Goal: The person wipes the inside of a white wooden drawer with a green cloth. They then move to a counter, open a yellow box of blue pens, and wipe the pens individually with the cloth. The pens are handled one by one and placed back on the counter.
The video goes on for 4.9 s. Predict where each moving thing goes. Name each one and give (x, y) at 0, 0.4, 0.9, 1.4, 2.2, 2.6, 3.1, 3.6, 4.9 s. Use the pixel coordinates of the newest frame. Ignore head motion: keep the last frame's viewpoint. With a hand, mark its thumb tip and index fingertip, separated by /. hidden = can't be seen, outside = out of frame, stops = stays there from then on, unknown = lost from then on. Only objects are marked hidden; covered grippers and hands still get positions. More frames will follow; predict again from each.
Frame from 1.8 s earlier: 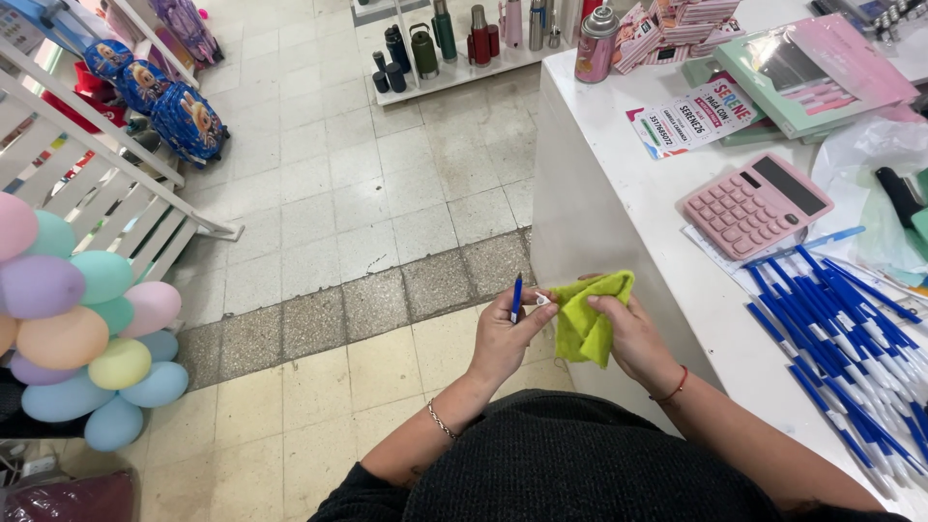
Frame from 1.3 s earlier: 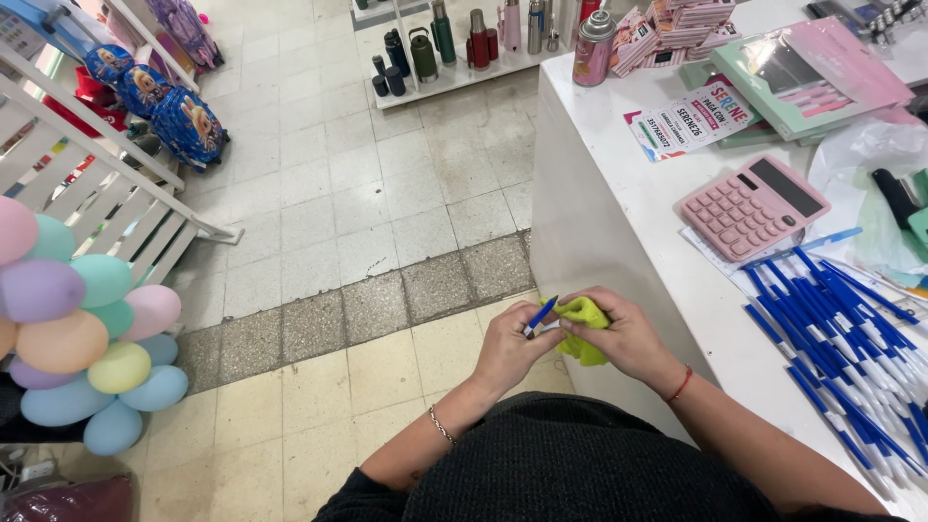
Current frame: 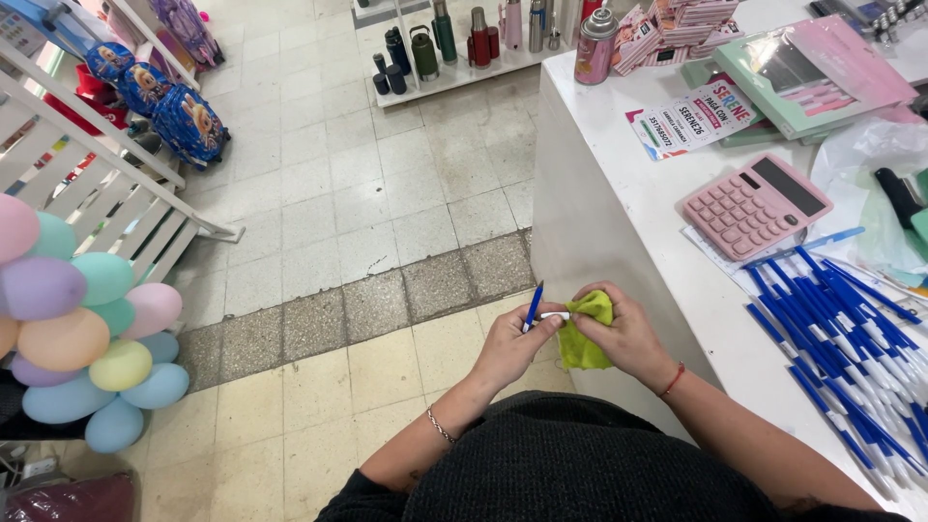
lime green cloth: (586, 331) (582, 334) (580, 319) (574, 325) (579, 325) (574, 333) (573, 336) (553, 330) (417, 268)
blue pen: (532, 307) (521, 305) (499, 296) (519, 304) (512, 311) (509, 305) (515, 305) (489, 305) (376, 298)
white pen cap: (555, 315) (555, 315) (532, 297) (556, 320) (554, 316) (544, 316) (532, 316) (520, 316) (397, 268)
left hand: (558, 320)/(561, 308) (556, 321)/(554, 310) (529, 300)/(534, 292) (556, 321)/(549, 315) (546, 316)/(536, 312) (547, 317)/(536, 310) (555, 328)/(541, 315) (523, 323)/(517, 311) (391, 303)/(395, 299)
right hand: (577, 320)/(574, 297) (572, 323)/(571, 301) (577, 305)/(578, 285) (567, 318)/(555, 290) (557, 328)/(560, 300) (558, 330)/(548, 313) (559, 338)/(556, 307) (542, 322)/(539, 313) (406, 269)/(411, 248)

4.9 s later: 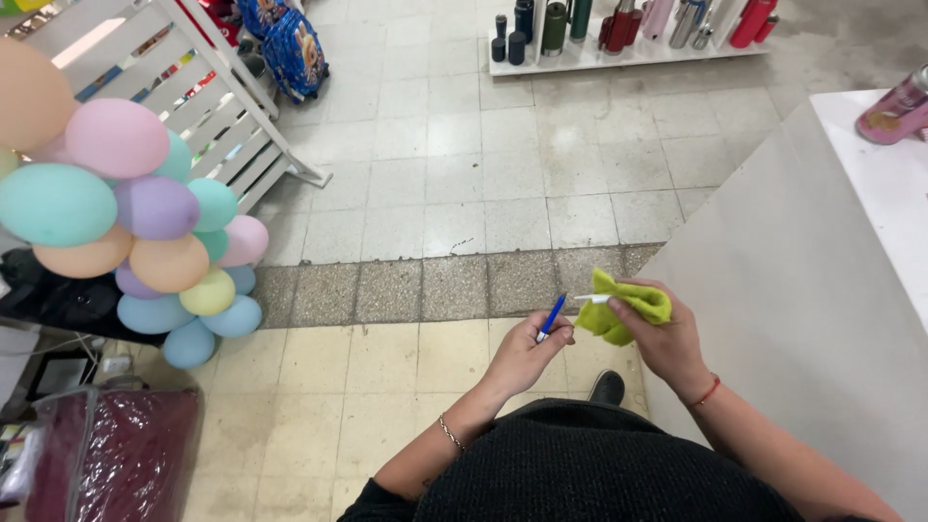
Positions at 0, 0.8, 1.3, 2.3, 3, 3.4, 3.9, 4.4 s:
lime green cloth: (621, 307) (638, 327) (676, 273) (711, 234) (692, 261) (642, 302) (634, 318) (631, 306)
blue pen: (550, 320) (590, 341) (606, 294) (676, 239) (633, 274) (647, 278) (665, 270) (662, 255)
white pen cap: (593, 299) (610, 328) (625, 274) (720, 206) (651, 233) (664, 247) (679, 250) (682, 231)
left hand: (570, 333)/(570, 327) (601, 356)/(598, 347) (623, 315)/(619, 308) (641, 271)/(651, 274) (617, 320)/(624, 323) (623, 337)/(631, 338) (622, 338)/(627, 340) (617, 316)/(618, 324)
right hand: (606, 304)/(616, 281) (624, 332)/(621, 303) (690, 256)/(677, 254) (733, 227)/(705, 222) (707, 274)/(683, 260) (647, 314)/(627, 309) (648, 301)/(631, 284) (645, 287)/(623, 284)

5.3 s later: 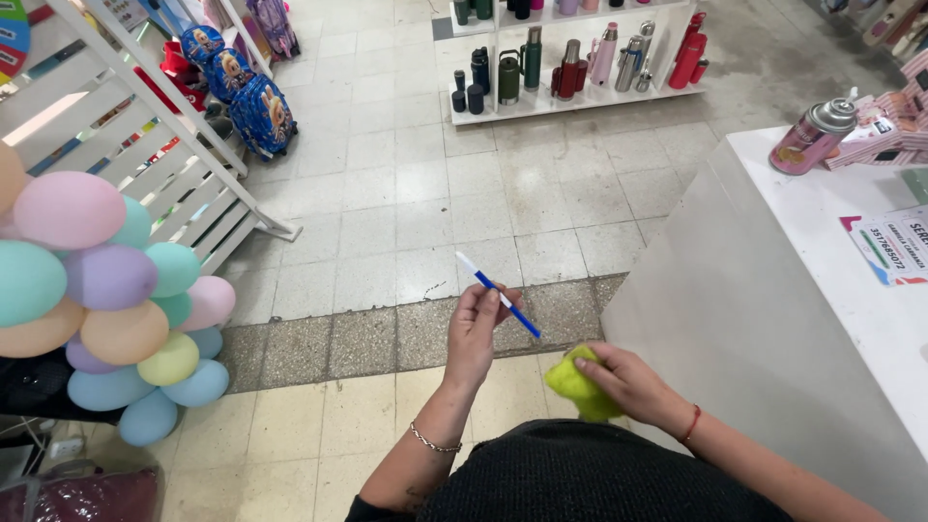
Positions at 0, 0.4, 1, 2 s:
lime green cloth: (581, 384) (615, 324) (603, 334) (781, 443)
blue pen: (502, 297) (544, 341) (557, 379) (706, 445)
white pen cap: (467, 264) (553, 297) hidden (733, 447)
left hand: (491, 292)/(502, 287) (545, 341)/(549, 327) (552, 357)/(570, 356) (690, 441)/(683, 464)
right hand: (580, 363)/(571, 368) (631, 289)/(623, 271) (610, 303)/(595, 323) (841, 419)/(750, 407)

